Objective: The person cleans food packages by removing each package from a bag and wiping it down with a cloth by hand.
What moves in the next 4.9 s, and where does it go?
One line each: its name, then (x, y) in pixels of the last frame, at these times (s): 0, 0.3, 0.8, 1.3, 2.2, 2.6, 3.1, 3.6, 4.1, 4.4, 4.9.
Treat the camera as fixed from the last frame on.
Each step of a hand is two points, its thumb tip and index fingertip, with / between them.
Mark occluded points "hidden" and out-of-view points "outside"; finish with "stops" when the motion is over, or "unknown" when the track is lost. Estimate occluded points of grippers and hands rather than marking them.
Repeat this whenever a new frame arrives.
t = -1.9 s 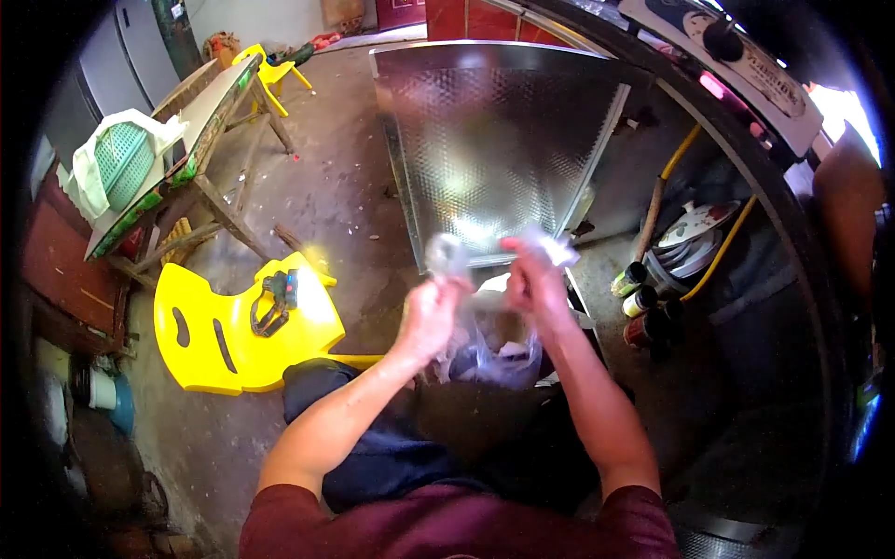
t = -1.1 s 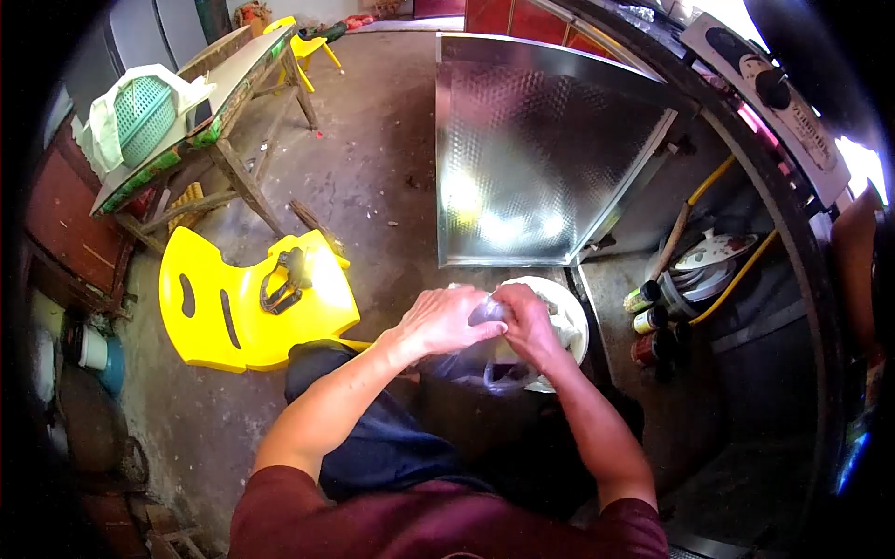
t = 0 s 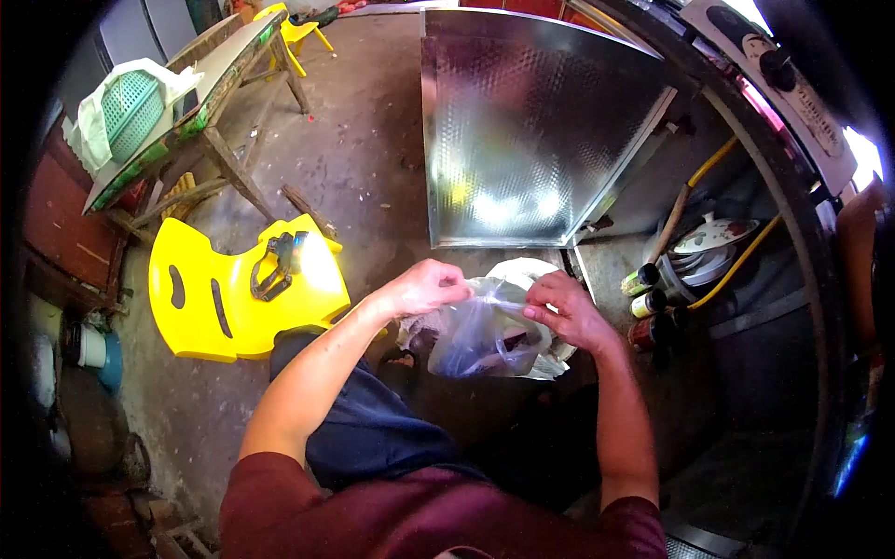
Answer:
clear plastic bag with purple-labelled contents: (487, 335) (480, 333) (483, 339) (483, 328) (472, 345) (476, 340) (478, 340) (471, 338) (493, 325) (634, 341) (674, 447)
grey-brown cloth: (418, 330) (393, 318) (428, 333) (431, 337) (436, 345) (439, 342) (443, 338) (443, 320) (442, 302) (444, 307) (459, 310)
left hand: (465, 294)/(458, 298) (429, 287)/(420, 287) (488, 284)/(480, 284) (475, 285)/(489, 278) (494, 293)/(489, 286) (493, 298)/(490, 284) (496, 292)/(492, 294) (479, 284)/(473, 285) (463, 239)/(466, 234) (453, 245)/(459, 249) (467, 253)/(477, 255)
right hand: (526, 314)/(536, 309) (543, 327)/(550, 330) (505, 275)/(517, 246) (500, 291)/(504, 276) (500, 296)/(500, 277) (504, 302)/(504, 297) (498, 307)/(502, 292) (503, 323)/(507, 317) (537, 301)/(539, 291) (705, 343)/(709, 336) (694, 423)/(700, 422)

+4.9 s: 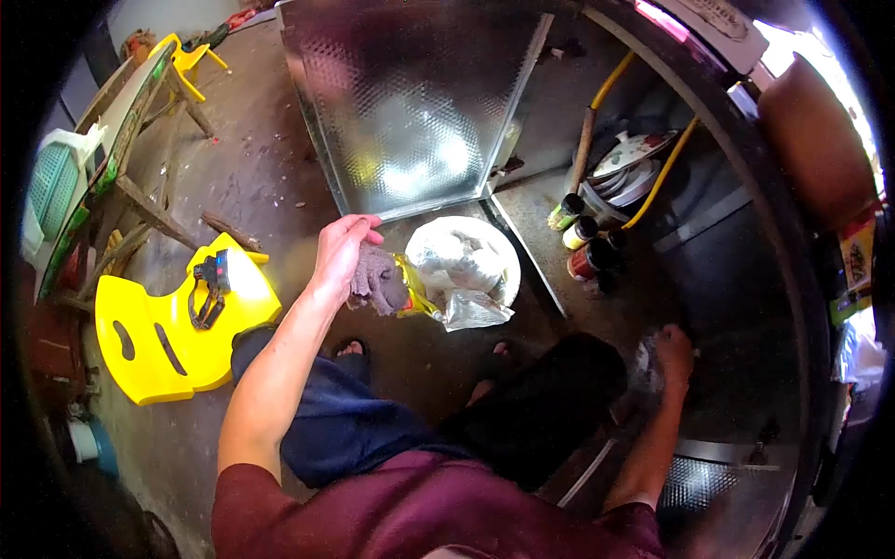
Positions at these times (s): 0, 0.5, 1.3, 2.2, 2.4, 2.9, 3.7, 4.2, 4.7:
white translucent plastic bag: (461, 257) (461, 257) (445, 237) (410, 251) (420, 266) (403, 303) (553, 275) (658, 297) (655, 296)
grey-brown cloth: (375, 279) (353, 295) (369, 309) (376, 293) (362, 303) (341, 342) (400, 308) (398, 306) (360, 281)
left hand: (367, 221)/(379, 222) (350, 230)/(368, 238) (382, 257)/(387, 264) (378, 240)/(388, 227) (369, 260)/(373, 248) (351, 302)/(355, 276) (400, 243)/(414, 239) (403, 247)/(411, 247) (350, 227)/(365, 234)
right hand: (659, 337)/(665, 335) (453, 271)/(464, 249) (469, 231)/(475, 232) (469, 236)/(475, 204) (490, 241)/(485, 220) (456, 287)/(440, 260) (569, 273)/(572, 252) (668, 327)/(671, 334) (491, 312)/(486, 294)

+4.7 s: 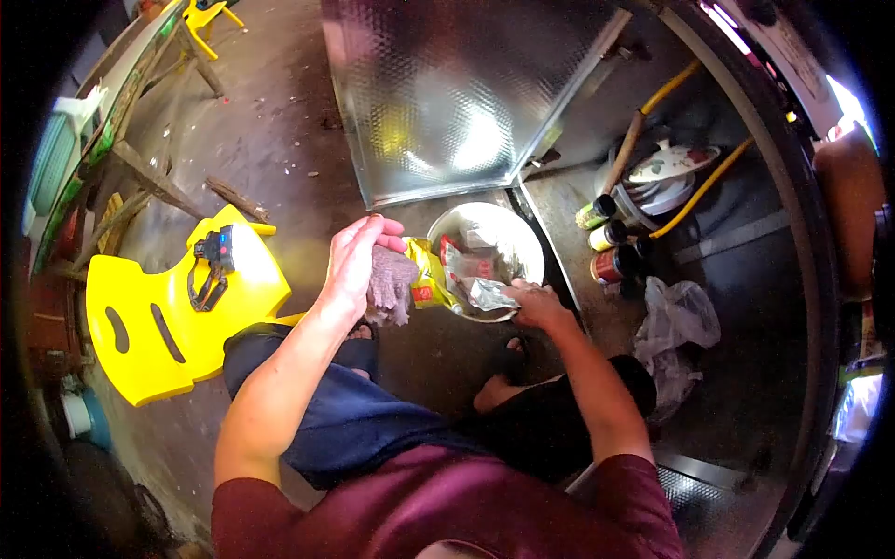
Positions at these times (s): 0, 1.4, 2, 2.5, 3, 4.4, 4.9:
grey-brown cloth: (390, 284) (442, 307) (434, 192) (476, 223) (488, 231) (496, 261) (496, 244)
red and orange food pouch with silver back: (489, 295) (515, 215) (595, 183) (571, 184) (589, 238) (578, 185) (538, 158)
left hand: (383, 221)/(398, 229) (438, 204)/(481, 215) (549, 300)/(554, 223) (536, 235)/(529, 178) (564, 298)/(563, 240) (525, 222)/(530, 178) (562, 253)/(560, 191)
right hand: (514, 311)/(510, 292) (578, 195)/(560, 174) (600, 196)/(530, 167) (562, 200)/(503, 165) (586, 195)/(534, 156) (580, 215)/(524, 183) (560, 210)/(504, 189)

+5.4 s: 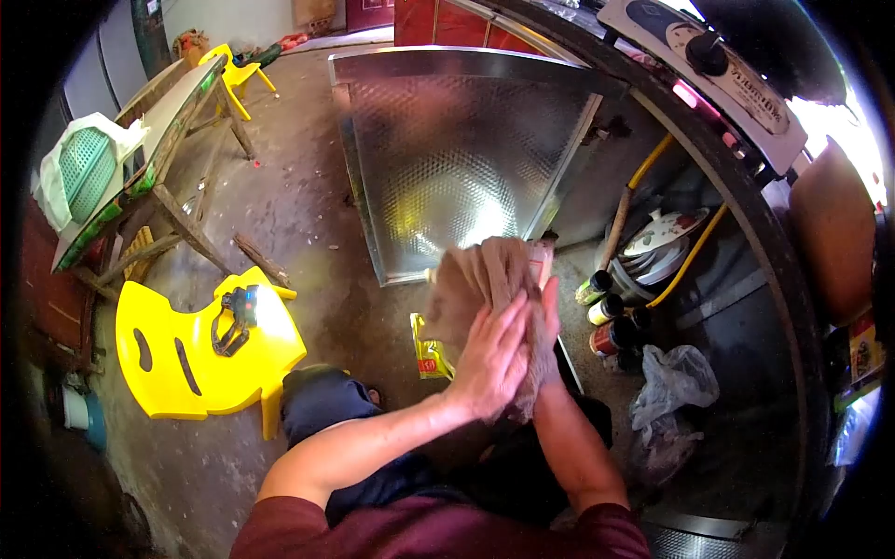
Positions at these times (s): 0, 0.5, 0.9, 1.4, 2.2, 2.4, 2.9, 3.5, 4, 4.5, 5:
grey-brown cloth: (485, 300) (435, 329) (389, 313) (407, 360) (432, 317) (431, 320) (473, 317) (428, 330) (450, 322) (431, 345) (387, 297)
red and orange food pouch with silver back: (537, 263) (465, 271) (470, 302) (477, 285) (493, 275) (481, 297) (521, 275) (493, 316) (462, 392) (480, 372) (434, 295)
left hand: (526, 351)/(525, 307) (442, 281)/(425, 245) (390, 280)/(407, 268) (427, 294)/(430, 283) (506, 332)/(502, 280) (455, 265)/(426, 226) (501, 324)/(486, 274) (411, 261)/(430, 265) (486, 314)/(480, 285) (438, 281)/(453, 287) (360, 231)/(367, 231)
right hand: (554, 278)/(516, 254) (475, 293)/(443, 279) (524, 276)/(483, 263) (547, 263)/(553, 247) (500, 303)/(474, 278) (486, 303)/(455, 287) (537, 301)/(498, 274) (547, 314)/(484, 293) (452, 341)/(446, 309) (485, 329)/(460, 327) (514, 304)/(499, 307)

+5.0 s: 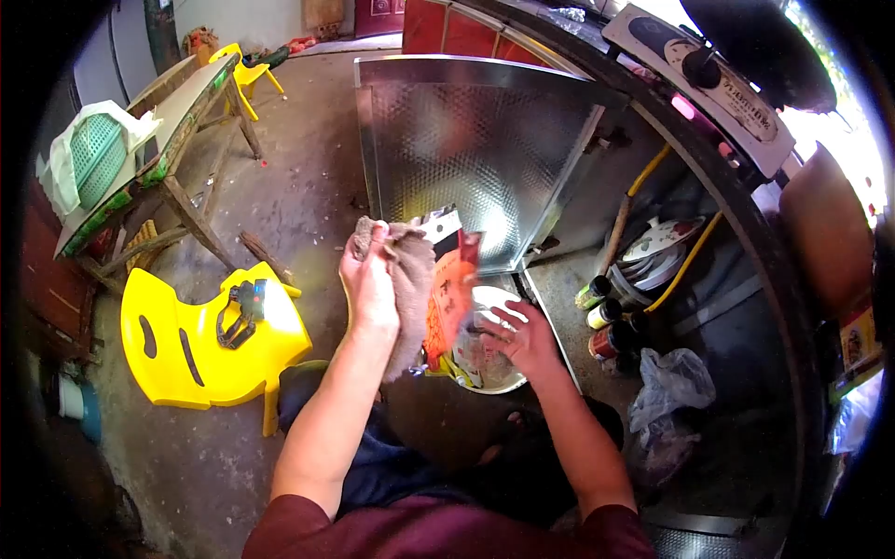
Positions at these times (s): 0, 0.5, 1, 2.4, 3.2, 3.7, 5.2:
grey-brown cloth: (403, 286) (496, 366) (499, 344) (449, 329) (450, 327) (499, 380) (404, 292)
red and orange food pouch with silver back: (447, 286) (496, 322) (517, 306) (506, 338) (515, 293) (633, 318) (588, 389)
left hand: (381, 223)/(385, 224) (513, 336)/(510, 328) (479, 303)/(506, 310) (458, 278)/(439, 266) (436, 285)/(453, 293) (519, 361)/(517, 344) (407, 256)/(413, 253)
right hand: (520, 301)/(504, 305) (497, 314)/(471, 311) (506, 292)/(487, 273) (504, 318)/(488, 294) (473, 372)/(479, 327) (642, 329)/(630, 323) (603, 384)/(606, 382)

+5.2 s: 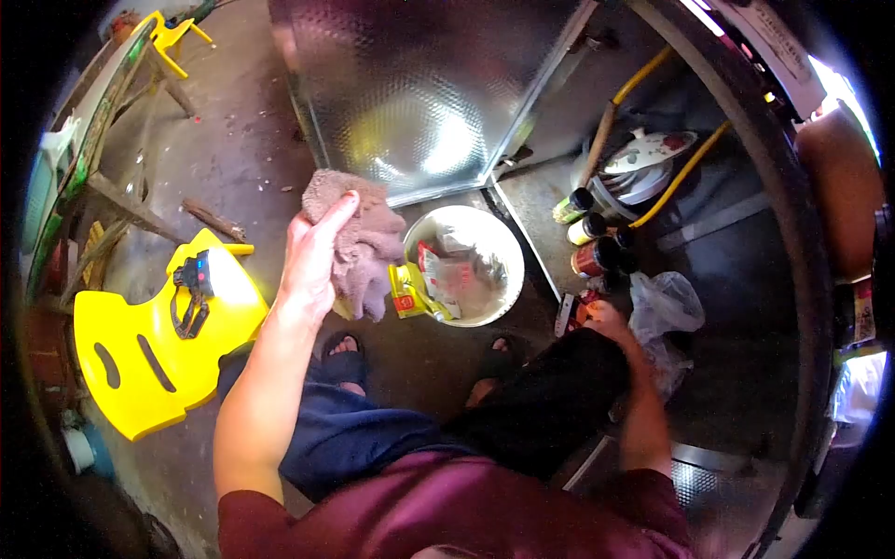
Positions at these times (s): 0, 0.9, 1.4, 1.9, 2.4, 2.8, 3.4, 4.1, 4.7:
grey-brown cloth: (357, 245) (486, 262) (443, 265) (381, 249) (354, 240) (365, 246) (381, 227) (414, 265) (387, 214)
red and orange food pouch with silver back: (576, 313) (639, 330) stops
spice packet with red header: (443, 277) (443, 277) (443, 277) (443, 277) (433, 269) (468, 255) (480, 273) (488, 198) (457, 209)
left hand: (353, 197)/(361, 191) (491, 221)/(493, 219) (448, 223)/(451, 220) (375, 204)/(387, 197) (348, 202)/(356, 195) (359, 204)/(368, 198) (386, 206)/(402, 204) (401, 217)/(408, 213) (434, 206)/(400, 158)
right hand: (593, 308)/(594, 304) (657, 340)/(658, 339) (636, 339)/(632, 348) (572, 277)/(568, 286) (435, 288)/(442, 285) (505, 229)/(502, 236) (521, 204)/(506, 200) (513, 185)/(489, 174) (458, 220)/(425, 201)

